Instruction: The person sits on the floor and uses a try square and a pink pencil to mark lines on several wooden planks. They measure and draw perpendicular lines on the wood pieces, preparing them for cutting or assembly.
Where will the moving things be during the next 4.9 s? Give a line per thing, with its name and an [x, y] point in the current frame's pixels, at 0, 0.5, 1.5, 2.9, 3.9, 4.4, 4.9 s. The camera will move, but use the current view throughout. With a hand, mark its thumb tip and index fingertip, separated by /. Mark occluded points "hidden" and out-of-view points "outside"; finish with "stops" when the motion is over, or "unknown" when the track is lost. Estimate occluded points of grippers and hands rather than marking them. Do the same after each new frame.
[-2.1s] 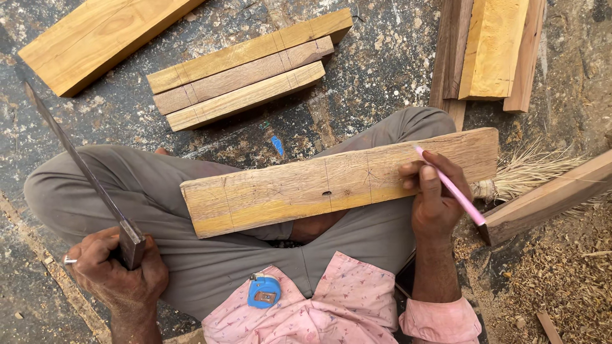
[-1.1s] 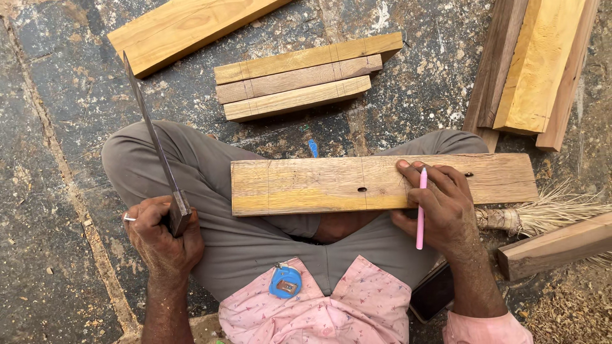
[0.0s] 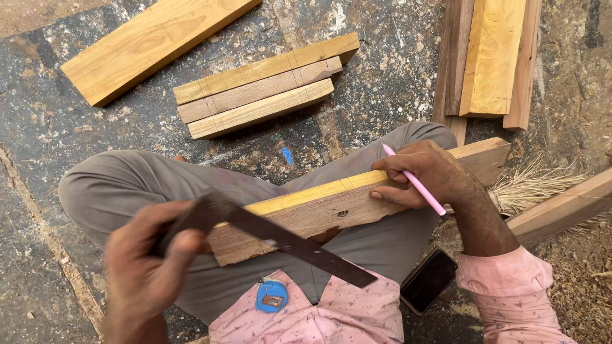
long yellow-edged wooden plank with knot holes: [363, 198] [360, 172] [371, 169] [380, 199] [408, 172] [411, 171] [409, 167]
metal try square: [263, 231] [342, 200] [343, 209] [175, 269] [189, 241] [207, 235] [207, 235]
pink pencil: [414, 181] [403, 159] [378, 203] [417, 215] [438, 202] stops
left hand: [193, 239]/[189, 211] [316, 173]/[324, 141] [317, 192]/[324, 155] [84, 267]/[99, 274] [127, 240]/[115, 241] [292, 152]/[282, 111] [288, 151]/[283, 116]
right hand: [377, 195]/[393, 176] [366, 162]/[382, 150] [359, 202]/[363, 181] [384, 208]/[407, 205] [398, 187]/[430, 193] [397, 183]/[430, 192] [392, 182]/[431, 191]

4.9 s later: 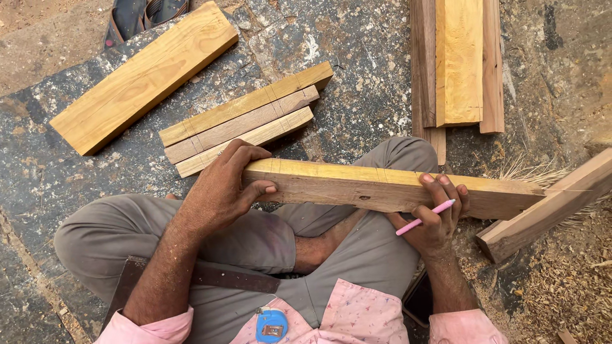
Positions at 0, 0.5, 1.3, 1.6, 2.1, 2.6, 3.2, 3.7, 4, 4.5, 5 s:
long yellow-edged wooden plank with knot holes: [392, 189] [391, 189] [397, 194] [397, 209] [340, 57] [297, 61] [292, 69] stops
pink pencil: [426, 218] [425, 213] [429, 223] [445, 229] [385, 74] [343, 60] [343, 62] stops
left hand: [275, 189]/[267, 156] [276, 185]/[267, 154] [278, 205]/[269, 170] [278, 212]/[271, 181] [191, 99]/[172, 70] [194, 114]/[184, 100] [193, 122]/[190, 111] [187, 121]/[188, 114] [185, 121]/[187, 115] [192, 125]/[186, 119] [190, 124]/[187, 123]
right hand: [382, 203]/[418, 209] [382, 202]/[417, 202] [381, 224]/[420, 215] [408, 222]/[438, 225] [364, 65]/[373, 71] [319, 65]/[338, 62] [322, 69]/[334, 65] [321, 71]/[332, 67] stops

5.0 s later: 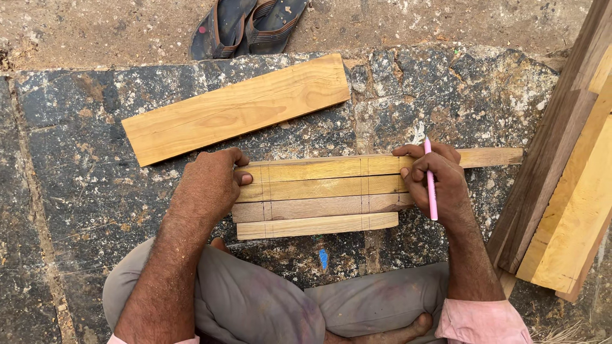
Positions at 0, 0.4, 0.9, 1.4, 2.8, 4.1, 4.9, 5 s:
long yellow-edged wooden plank with knot holes: [377, 165] [377, 165] [377, 165] [375, 163] [411, 137] [397, 257] [442, 283] [435, 282]
pink pencil: [430, 179] [429, 179] [426, 176] [426, 174] [511, 159] [439, 277] outside outside
left hand: [249, 175]/[244, 165] [249, 177]/[242, 168] [250, 179]/[241, 167] [251, 177]/[242, 166] [248, 151]/[233, 151] outside/[323, 309] outside/[349, 321] outside/[342, 317]
right hand: [403, 171]/[418, 179] [403, 172]/[416, 179] [406, 173]/[410, 174] [405, 170]/[404, 170] [501, 136]/[503, 138] [431, 266]/[442, 261] outside/[453, 341] outside

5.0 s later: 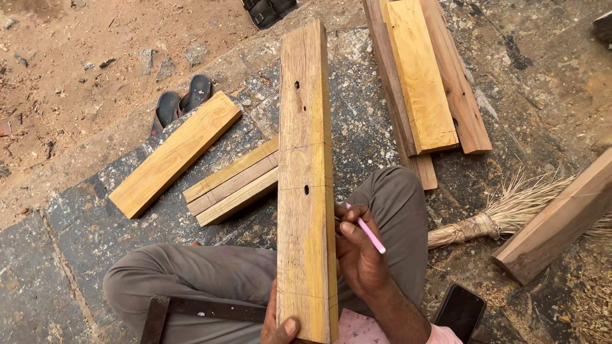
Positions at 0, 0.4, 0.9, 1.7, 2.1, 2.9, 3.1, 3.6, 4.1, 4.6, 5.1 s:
long yellow-edged wooden plank with knot holes: [306, 180] [310, 177] [317, 166] [237, 261] [246, 255] [250, 234] [240, 222] [238, 233] [234, 243] [231, 245] [227, 249]
pink pencil: [367, 230] [364, 230] [382, 236] [369, 251] [402, 235] [434, 219] [416, 202] [402, 199] [398, 203] [393, 191] [392, 190]
left hand: [296, 312]/[295, 268] [319, 318]/[301, 269] [348, 325]/[319, 270] [238, 274]/[224, 238] [237, 278]/[222, 243] [227, 276]/[205, 206] [211, 272]/[191, 212] [199, 278]/[187, 230] [196, 285]/[189, 238] [193, 287]/[197, 231] [191, 291]/[196, 241]
right hand: [347, 227]/[351, 218] [336, 228]/[354, 222] [348, 231]/[370, 229] [339, 265]/[360, 250] [363, 247]/[388, 228] [408, 214]/[426, 212] [403, 194]/[405, 194] [404, 207]/[392, 184] [400, 215]/[381, 182] [407, 220]/[382, 184] [408, 227]/[382, 185]

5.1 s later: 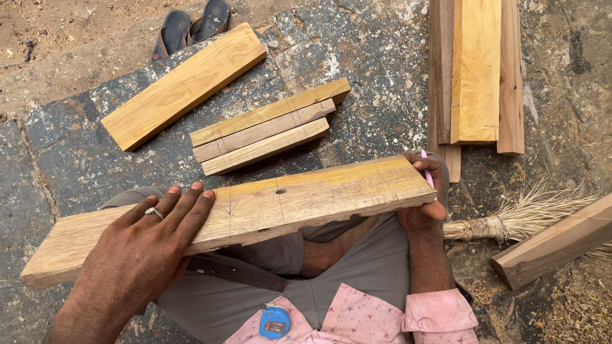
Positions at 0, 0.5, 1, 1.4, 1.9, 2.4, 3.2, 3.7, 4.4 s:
long yellow-edged wooden plank with knot holes: [239, 212] [236, 206] [231, 103] [229, 106] [231, 115] [230, 121] [250, 174] [265, 229] [277, 235]
pink pencil: [427, 174] [427, 173] [408, 79] [375, 85] [370, 89] [369, 97] [496, 146] [447, 212] [472, 250]
left hand: [195, 250]/[204, 198] [193, 244]/[206, 191] [201, 135]/[194, 103] [204, 135]/[195, 114] [205, 140]/[206, 118] [207, 144]/[209, 123] [218, 197]/[199, 175] [267, 209]/[251, 207] [229, 239]/[211, 203]
right hand: [441, 218]/[415, 166] [439, 213]/[414, 165] [385, 65]/[386, 63] [354, 68]/[356, 68] [350, 71]/[353, 84] [347, 82]/[353, 94] [464, 114]/[468, 110] [426, 201]/[434, 193] [445, 228]/[453, 222]

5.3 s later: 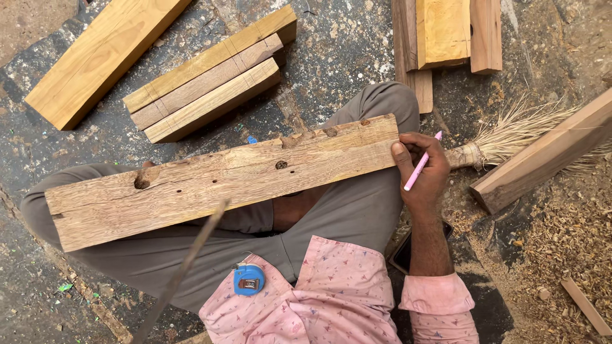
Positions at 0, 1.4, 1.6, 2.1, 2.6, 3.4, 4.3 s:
long yellow-edged wooden plank with knot holes: [226, 182] [229, 182] [228, 178] [231, 202] [246, 223] [247, 229] [248, 229]
metal try square: [178, 277] [187, 80] [196, 102] [200, 129] [209, 176] [230, 209] [231, 204]
pink pencil: [423, 161] [422, 163] [423, 164] [425, 179] [436, 190] [437, 202] [435, 197]
left hand: [173, 284]/[147, 261] [207, 151]/[205, 128] [208, 151]/[201, 114] [214, 202]/[210, 155] [213, 259]/[216, 220] [220, 279]/[231, 257] [210, 278]/[225, 251]
right hand: [395, 146]/[405, 138] [397, 147]/[406, 142] [397, 149]/[406, 144] [401, 172]/[416, 155] [416, 194]/[422, 164] [414, 210]/[422, 185] [417, 206]/[421, 181]

